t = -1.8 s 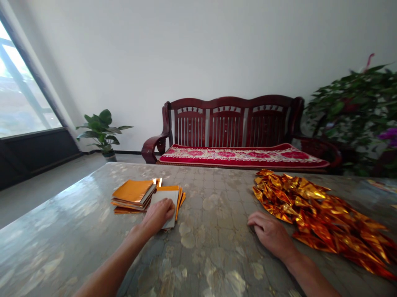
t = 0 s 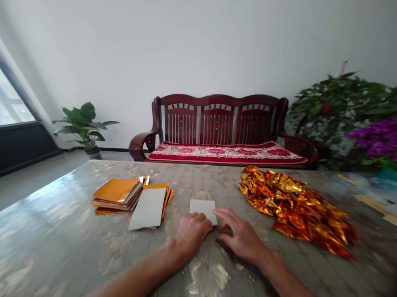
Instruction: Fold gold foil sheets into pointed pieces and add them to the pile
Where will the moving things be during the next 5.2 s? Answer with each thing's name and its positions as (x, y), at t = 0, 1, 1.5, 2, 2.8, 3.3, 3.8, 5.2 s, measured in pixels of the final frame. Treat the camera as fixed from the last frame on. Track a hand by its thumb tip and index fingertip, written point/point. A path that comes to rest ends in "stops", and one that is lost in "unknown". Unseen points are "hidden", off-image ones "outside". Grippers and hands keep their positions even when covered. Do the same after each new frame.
gold foil sheet with grey-white back: (203, 211) (213, 213) (217, 211) (213, 212) (214, 212) (215, 213) (214, 212) (212, 204)
left hand: (211, 227)/(208, 230) (200, 216)/(201, 218) (203, 219)/(208, 205) (204, 218)/(209, 221) (210, 224)/(209, 231) (206, 220)/(204, 230) (205, 221)/(200, 227) (202, 213)/(200, 217)
right hand: (224, 233)/(212, 213) (233, 227)/(221, 217) (230, 216)/(227, 219) (227, 217)/(226, 221) (222, 229)/(221, 231) (224, 226)/(228, 232) (225, 224)/(227, 230) (223, 212)/(224, 218)

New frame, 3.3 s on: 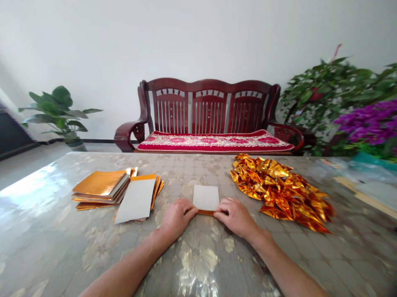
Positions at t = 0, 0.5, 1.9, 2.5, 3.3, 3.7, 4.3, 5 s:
gold foil sheet with grey-white back: (206, 200) (205, 200) (203, 192) stops
left hand: (197, 208)/(195, 217) (196, 209)/(191, 215) (193, 202)/(191, 205) (194, 200)/(189, 205) (194, 200)/(189, 205) (194, 202)/(189, 206) (193, 200)/(192, 202) (202, 215)/(206, 211)
right hand: (215, 213)/(218, 218) (216, 210)/(218, 216) (214, 200)/(215, 205) (215, 199)/(217, 205) (215, 200)/(218, 204) stops

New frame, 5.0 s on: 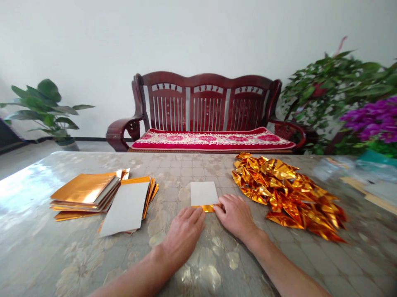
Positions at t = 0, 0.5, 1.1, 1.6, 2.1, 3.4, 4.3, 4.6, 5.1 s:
gold foil sheet with grey-white back: (204, 196) (205, 196) (205, 196) (204, 197) (203, 197) (203, 196) (203, 195) (203, 190) (202, 188)
left hand: (201, 223)/(206, 218) (199, 224)/(203, 212) (194, 203)/(191, 209) (195, 205)/(189, 212) (194, 205)/(188, 211) (196, 208)/(201, 205) (197, 222)/(201, 211) (197, 209)/(199, 204) (193, 208)/(195, 198)
right hand: (218, 204)/(221, 210) (218, 204)/(221, 209) (218, 204)/(221, 209) (218, 204)/(222, 209) (217, 206)/(222, 209) (217, 203)/(218, 199) (212, 214)/(207, 212) (210, 207)/(206, 207) (220, 203)/(210, 197)

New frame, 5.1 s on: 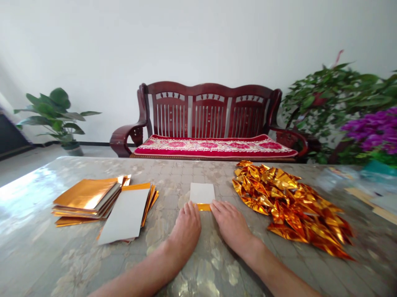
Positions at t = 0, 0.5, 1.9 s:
gold foil sheet with grey-white back: (202, 196) (201, 196) (204, 213)
left hand: (192, 217)/(195, 206) (192, 216)/(194, 216) (203, 206)/(208, 192)
right hand: (220, 213)/(210, 206) (219, 207)/(215, 205) (214, 207)/(210, 194)

